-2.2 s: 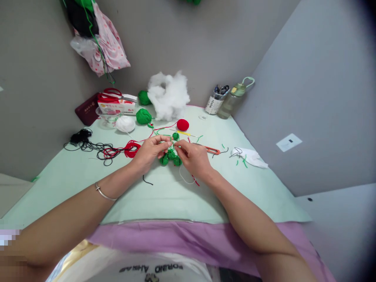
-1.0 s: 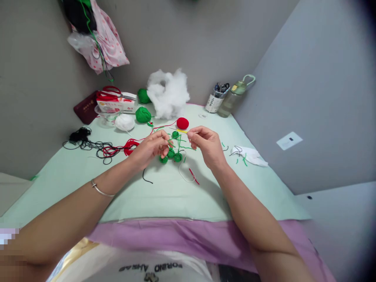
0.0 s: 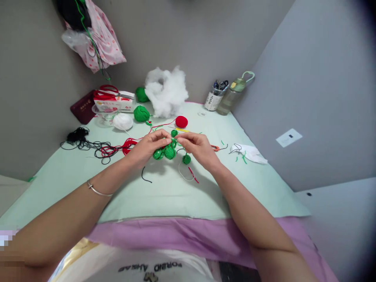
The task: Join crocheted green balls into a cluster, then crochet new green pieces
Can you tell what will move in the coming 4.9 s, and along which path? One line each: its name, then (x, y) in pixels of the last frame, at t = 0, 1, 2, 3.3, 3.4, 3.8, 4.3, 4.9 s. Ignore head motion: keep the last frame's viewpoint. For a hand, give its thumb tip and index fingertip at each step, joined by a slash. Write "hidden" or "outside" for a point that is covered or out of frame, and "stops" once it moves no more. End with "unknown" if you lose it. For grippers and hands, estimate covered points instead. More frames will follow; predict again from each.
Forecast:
cluster of green crocheted balls: (165, 151) (174, 155) (175, 153) (173, 158) (173, 158) (172, 160) (172, 161) (171, 157)
small green crocheted ball: (187, 159) (185, 159) (185, 151) (182, 160) stops
metal yarn needle: (175, 139) (182, 136) (191, 129) (185, 134) (185, 134) (183, 136) stops
left hand: (173, 140)/(170, 141) (175, 140)/(171, 144) (177, 143)/(174, 144) (179, 146)/(182, 145) (179, 145)/(180, 143) (180, 148)/(180, 152) (180, 146)/(182, 149) (178, 144)/(179, 149)
right hand: (177, 139)/(175, 142) (183, 134)/(183, 135) (191, 127)/(193, 131) (184, 133)/(186, 136) (184, 133)/(185, 136) (183, 133)/(189, 140) (187, 130)/(183, 137) (183, 136)/(185, 137)

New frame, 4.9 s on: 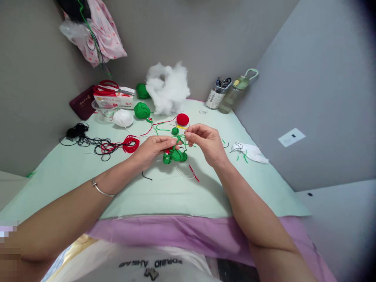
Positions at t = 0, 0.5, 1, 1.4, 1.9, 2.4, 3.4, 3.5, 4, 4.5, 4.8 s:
cluster of green crocheted balls: (172, 155) (172, 155) (171, 155) (170, 155) (168, 153) (169, 157) (170, 162) (170, 161) (171, 165) (179, 165) (172, 161)
small green crocheted ball: (184, 157) (184, 157) (183, 157) (183, 157) (181, 157) (177, 160) (184, 158) (183, 158) (184, 165) (190, 157) (181, 158)
metal yarn needle: (183, 135) (180, 136) (180, 137) (179, 139) (179, 138) (179, 140) (177, 144) (179, 138) (192, 128) (195, 122) (198, 122)
left hand: (179, 141)/(180, 146) (180, 142)/(180, 146) (179, 140)/(179, 146) (180, 141)/(179, 145) (176, 138)/(174, 144) (181, 145)/(176, 149) (183, 150)/(177, 157) (182, 150)/(175, 157) (184, 152)/(182, 157) (183, 164)/(185, 156) (184, 159)/(186, 149)
right hand: (184, 133)/(187, 134) (181, 136)/(184, 138) (181, 137)/(182, 138) (180, 139)/(182, 140) (180, 138)/(184, 140) (189, 127)/(181, 129) (177, 146)/(177, 150) (178, 142)/(180, 146) (193, 127)/(193, 132) (198, 126)/(199, 124) (198, 125)/(198, 121)

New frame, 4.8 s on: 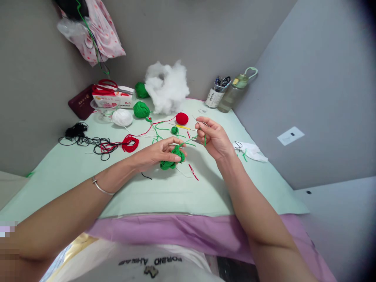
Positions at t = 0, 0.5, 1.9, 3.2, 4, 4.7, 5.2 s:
cluster of green crocheted balls: (172, 160) (168, 144) (163, 147) (163, 151) (161, 149) (162, 151) (166, 153)
metal yarn needle: (197, 121) (199, 122) (174, 138) (175, 142) stops
left hand: (183, 158)/(186, 148) (174, 136)/(177, 134) (163, 125)/(172, 131) (169, 129)/(172, 137) (168, 126)/(168, 135) (171, 129)/(174, 140) (174, 133)/(172, 139)
right hand: (197, 124)/(198, 120) (199, 124)/(199, 119) (178, 139)/(178, 142) (175, 141)/(173, 143) (179, 142)/(171, 143) (178, 142)/(177, 143) (178, 141)/(179, 144)

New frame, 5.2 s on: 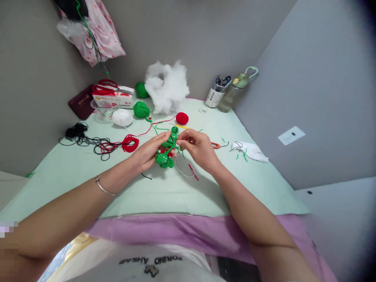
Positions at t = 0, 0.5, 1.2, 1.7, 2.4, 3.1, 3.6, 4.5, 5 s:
metal yarn needle: (176, 143) (179, 140) (185, 134) (198, 122) (173, 138) (176, 141) (176, 141) (177, 139) (179, 137)
left hand: (174, 133)/(172, 139) (175, 133)/(168, 142) (181, 141)/(174, 146) (176, 134)/(170, 143) (172, 130)/(171, 139) (176, 137)/(172, 135) (176, 141)/(169, 137) (177, 141)/(171, 135) (181, 147)/(178, 141)
right hand: (178, 141)/(179, 144) (174, 144)/(173, 146) (180, 132)/(181, 139) (201, 118)/(200, 123) (178, 143)/(176, 146) (181, 142)/(178, 145) (178, 141)/(177, 144) (176, 140)/(180, 143) (180, 140)/(178, 137)

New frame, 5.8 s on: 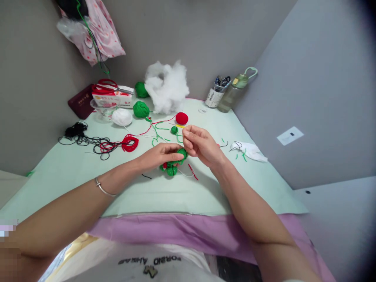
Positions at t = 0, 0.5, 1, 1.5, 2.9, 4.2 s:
cluster of green crocheted balls: (173, 163) (174, 152) (172, 149) (170, 149) (170, 149) (167, 146)
metal yarn needle: (183, 130) (185, 133) (176, 138) (177, 138) (176, 142) (173, 140)
left hand: (185, 156)/(185, 159) (178, 145)/(182, 138) (176, 141)/(179, 136) (176, 143)/(177, 135) (177, 142)/(171, 136) (176, 139)/(168, 135)
right hand: (184, 129)/(187, 135) (188, 130)/(187, 129) (180, 140)/(178, 142) (182, 141)/(179, 144) (178, 141)/(177, 143) (172, 139)/(176, 141)

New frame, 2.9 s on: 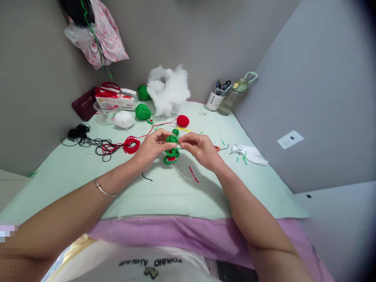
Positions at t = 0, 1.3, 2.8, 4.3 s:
cluster of green crocheted balls: (172, 152) (169, 149) (170, 155) (175, 166)
metal yarn needle: (178, 145) (175, 142) (180, 144) (192, 130)
left hand: (178, 145)/(173, 138) (178, 141)/(170, 137) (179, 142)/(179, 146) (184, 154)/(183, 156)
right hand: (180, 144)/(179, 146) (174, 142)/(178, 144) (179, 144)/(185, 148) (191, 129)/(195, 136)

